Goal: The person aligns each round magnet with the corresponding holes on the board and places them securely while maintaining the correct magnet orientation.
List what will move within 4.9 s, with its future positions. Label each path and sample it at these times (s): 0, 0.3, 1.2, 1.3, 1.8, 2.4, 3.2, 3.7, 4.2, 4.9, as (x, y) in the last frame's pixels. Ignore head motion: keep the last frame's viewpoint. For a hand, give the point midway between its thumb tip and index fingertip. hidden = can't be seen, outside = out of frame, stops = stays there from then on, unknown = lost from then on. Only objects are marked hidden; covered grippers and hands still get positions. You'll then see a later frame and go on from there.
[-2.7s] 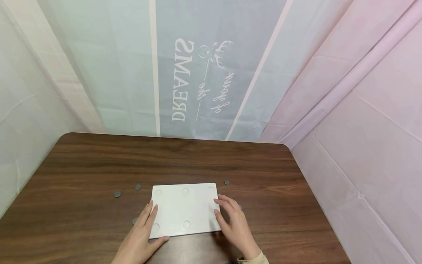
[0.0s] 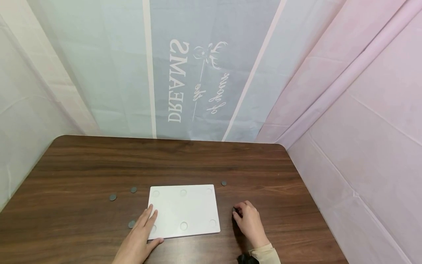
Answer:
round dark gray magnet: (234, 210) (233, 211) (218, 199) (216, 198) (203, 196) (191, 193) (185, 192) stops
right hand: (238, 213) (236, 214) (220, 202) (217, 201) (205, 200) (192, 196) (185, 194) (184, 193) (184, 194) (190, 193)

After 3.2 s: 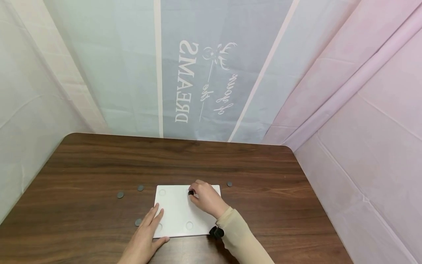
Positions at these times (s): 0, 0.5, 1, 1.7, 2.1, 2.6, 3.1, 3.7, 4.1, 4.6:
right hand: (192, 195) (191, 194) (190, 194) (197, 193) (205, 192) (216, 191) (225, 189) (228, 188) stops

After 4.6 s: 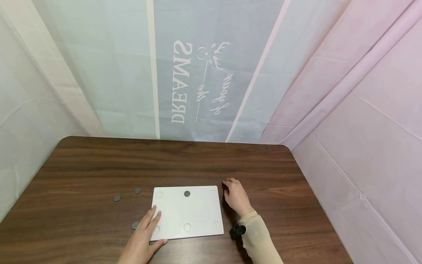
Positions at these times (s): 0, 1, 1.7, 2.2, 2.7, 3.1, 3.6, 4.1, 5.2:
round dark gray magnet: (226, 186) (226, 188) (221, 188) (216, 190) (213, 191) stops
right hand: (227, 188) (227, 190) (223, 191) (217, 193) (214, 194) (214, 194) (218, 196) (224, 200) (233, 211)

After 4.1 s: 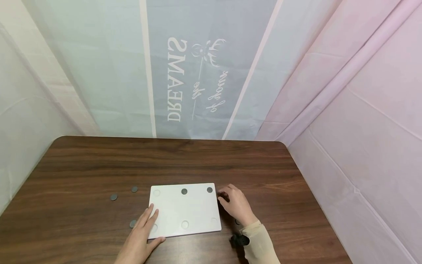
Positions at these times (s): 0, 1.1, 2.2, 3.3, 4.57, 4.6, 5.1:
round dark gray magnet: (237, 221) (237, 221) (237, 221) (235, 218) (216, 216) (215, 216) (212, 220)
right hand: (221, 198) (230, 208) (237, 220) (237, 221) (217, 220) (217, 220) (213, 224)

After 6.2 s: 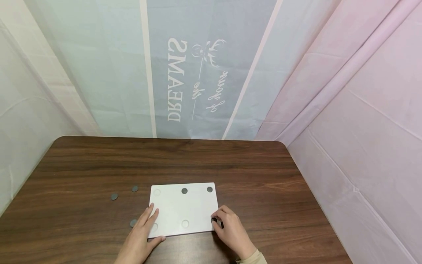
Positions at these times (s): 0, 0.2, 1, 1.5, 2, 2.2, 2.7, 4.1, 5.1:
left hand: (164, 227) (164, 227) (163, 227) (163, 228) (163, 226) (160, 224) (155, 224) (136, 225) (136, 224)

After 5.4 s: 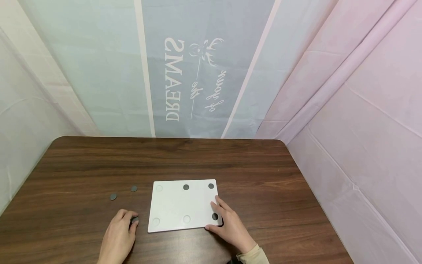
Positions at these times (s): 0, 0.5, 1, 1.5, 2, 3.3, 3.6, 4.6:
round dark gray magnet: (134, 219) (142, 208) (150, 199) (160, 196) (164, 195) (162, 192) stops
left hand: (138, 222) (146, 210) (153, 202) (164, 198) (168, 197) (161, 196) (151, 195) (141, 194)

